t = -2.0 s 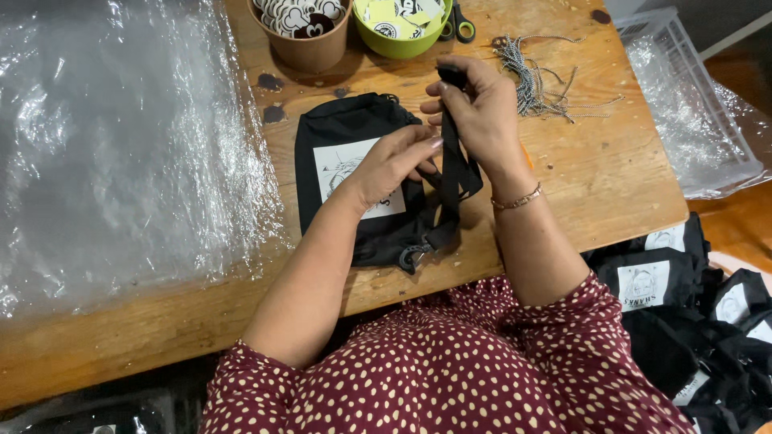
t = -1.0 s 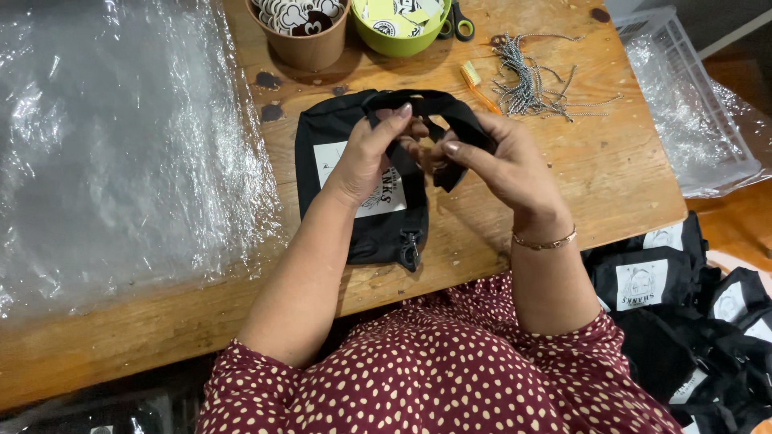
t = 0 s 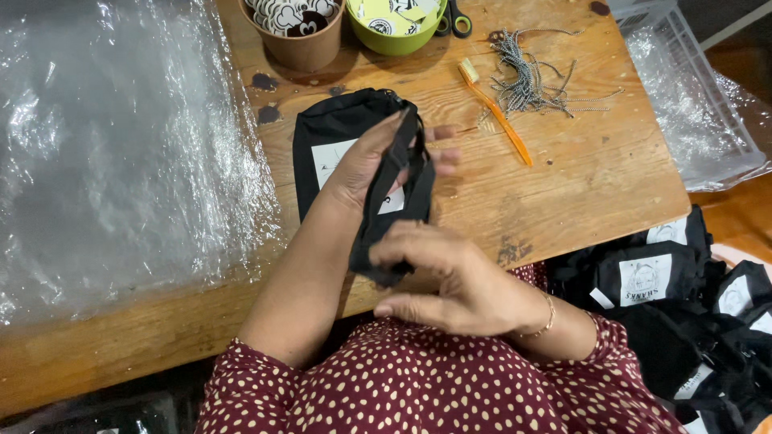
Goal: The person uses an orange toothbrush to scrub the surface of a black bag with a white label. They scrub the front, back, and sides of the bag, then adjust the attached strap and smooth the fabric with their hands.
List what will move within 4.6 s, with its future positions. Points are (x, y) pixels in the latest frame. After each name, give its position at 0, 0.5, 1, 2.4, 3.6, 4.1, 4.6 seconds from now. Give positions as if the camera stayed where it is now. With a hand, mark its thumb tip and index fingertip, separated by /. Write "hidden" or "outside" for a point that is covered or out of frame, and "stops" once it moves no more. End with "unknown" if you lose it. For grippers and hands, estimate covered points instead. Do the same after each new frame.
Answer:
left hand: (415, 123)/(417, 130) (416, 122)/(406, 122) (418, 133)/(404, 111) (416, 112)/(419, 121) (407, 148)/(388, 156) (394, 148)/(387, 160) (399, 157)/(388, 157)
right hand: (377, 313)/(369, 268) (519, 215)/(518, 207) (602, 124)/(594, 129) (397, 183)/(426, 122) (432, 150)/(448, 111) (436, 145)/(459, 108) (422, 143)/(443, 108)

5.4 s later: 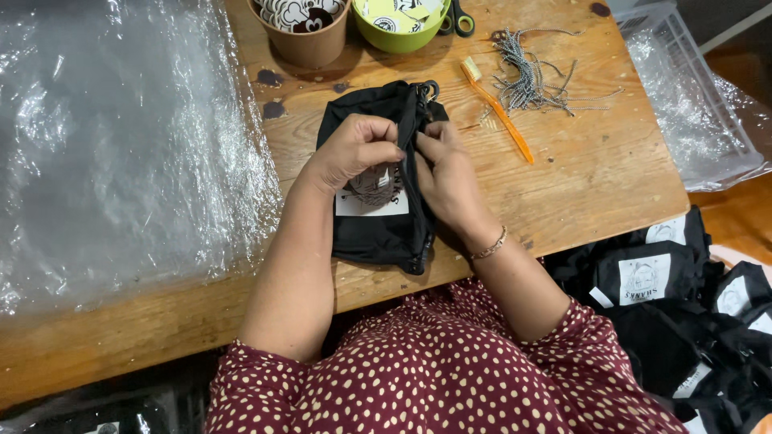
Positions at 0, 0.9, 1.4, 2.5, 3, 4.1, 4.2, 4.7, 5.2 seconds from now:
black bag with white label and strap: (374, 175) (371, 169) (376, 170) (372, 165) (374, 166) (368, 167) (370, 165) (373, 164) (361, 164)
left hand: (402, 160)/(390, 161) (375, 101)/(382, 95) (407, 120)/(402, 92) (395, 110)/(397, 83) (403, 115)/(397, 82) (416, 129)/(406, 87) (410, 124)/(404, 85) (409, 122)/(400, 81) (402, 118)/(399, 81)
right hand: (411, 156)/(408, 143) (423, 136)/(419, 127) (394, 120)/(396, 100) (381, 157)/(377, 108) (405, 193)/(385, 158) (408, 192)/(395, 170) (405, 191)/(394, 170) (420, 201)/(416, 199) (390, 200)/(378, 168)

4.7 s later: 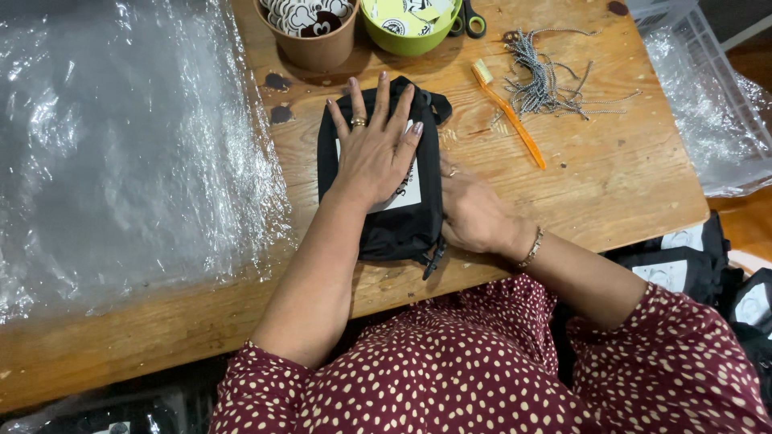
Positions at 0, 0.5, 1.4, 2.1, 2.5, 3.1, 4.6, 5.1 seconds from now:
black bag with white label and strap: (380, 170) (368, 169) (369, 167) (365, 165) (368, 166) (365, 166) (413, 196) (390, 201)
left hand: (417, 127)/(408, 84) (410, 123)/(407, 84) (406, 122)/(399, 82) (404, 127)/(394, 88) (408, 135)/(394, 90) (403, 137)/(393, 93) (407, 149)/(395, 143) (368, 155)/(361, 146)
right hand: (428, 207)/(424, 205) (398, 207)/(385, 174) (403, 188)/(392, 157) (395, 198)/(389, 178) (450, 157)/(432, 147) (388, 228)/(402, 175) (457, 145)/(487, 103) (428, 142)/(436, 115)

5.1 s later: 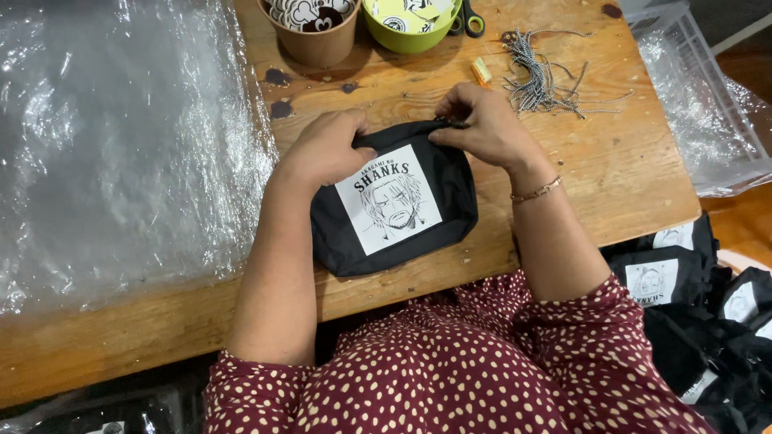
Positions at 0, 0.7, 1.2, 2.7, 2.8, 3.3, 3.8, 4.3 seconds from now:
left hand: (370, 152)/(363, 143) (418, 131)/(421, 119) (436, 121)/(429, 127) (438, 135)/(441, 124) (433, 139)/(439, 128) (446, 132)/(441, 122) (443, 146)/(440, 140) (442, 149)/(438, 142)
right hand: (429, 140)/(437, 113) (444, 123)/(436, 116) (444, 108)/(444, 119) (440, 138)/(439, 119) (439, 138)/(437, 119) (441, 139)/(440, 112) (440, 146)/(439, 118) (442, 146)/(440, 108)

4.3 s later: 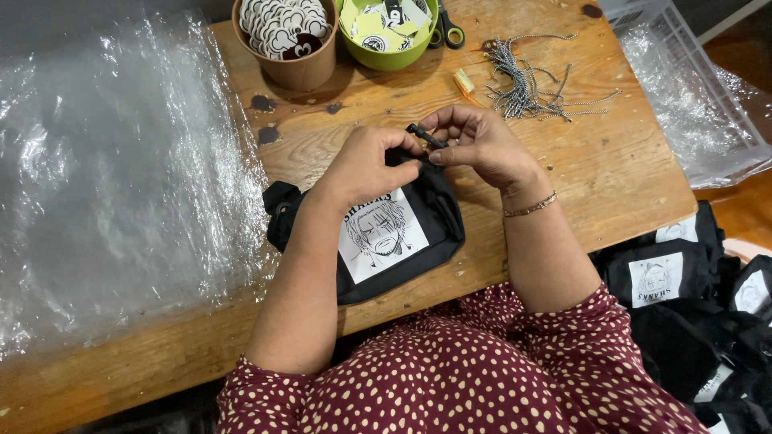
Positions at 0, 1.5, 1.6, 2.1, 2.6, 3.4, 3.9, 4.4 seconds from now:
black bag with white label and strap: (375, 223) (369, 222) (369, 223) (372, 224) (370, 223) (370, 228) (375, 223) (389, 207)
left hand: (427, 165)/(423, 158) (383, 134)/(378, 149) (385, 140)/(380, 152) (386, 154)/(381, 159) (380, 148)/(382, 152) (367, 154)/(367, 167) (396, 165)/(385, 175) (356, 164)/(356, 158)
right hand: (427, 161)/(423, 124) (416, 158)/(418, 131) (417, 158)/(419, 131) (421, 157)/(416, 135) (400, 168)/(397, 140) (416, 169)/(411, 151) (419, 163)/(404, 145) (430, 146)/(423, 134)

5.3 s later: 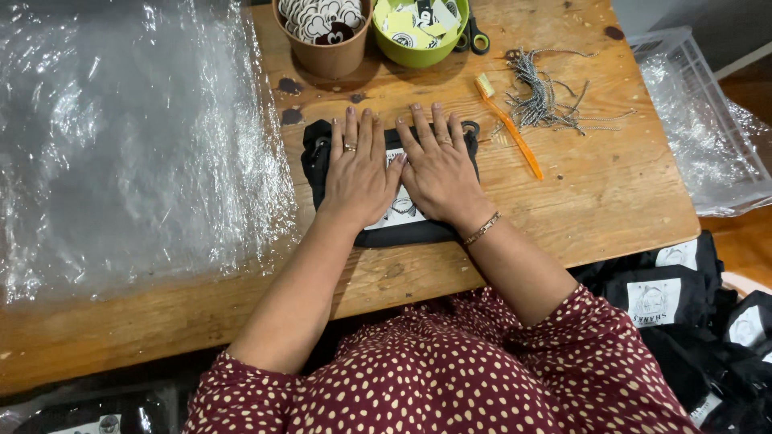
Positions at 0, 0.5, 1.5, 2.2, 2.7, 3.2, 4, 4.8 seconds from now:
left hand: (404, 158)/(378, 121) (394, 151)/(378, 123) (326, 126)/(327, 120) (297, 109)/(274, 76) (286, 94)/(287, 92) (318, 104)/(324, 131) (276, 88)/(292, 95) (259, 91)/(265, 102)
right hand: (402, 164)/(399, 121) (406, 174)/(413, 127) (405, 175)/(413, 128) (410, 174)/(424, 133) (326, 125)/(319, 97) (332, 102)/(326, 106) (314, 134)/(318, 138) (318, 136)/(332, 144)

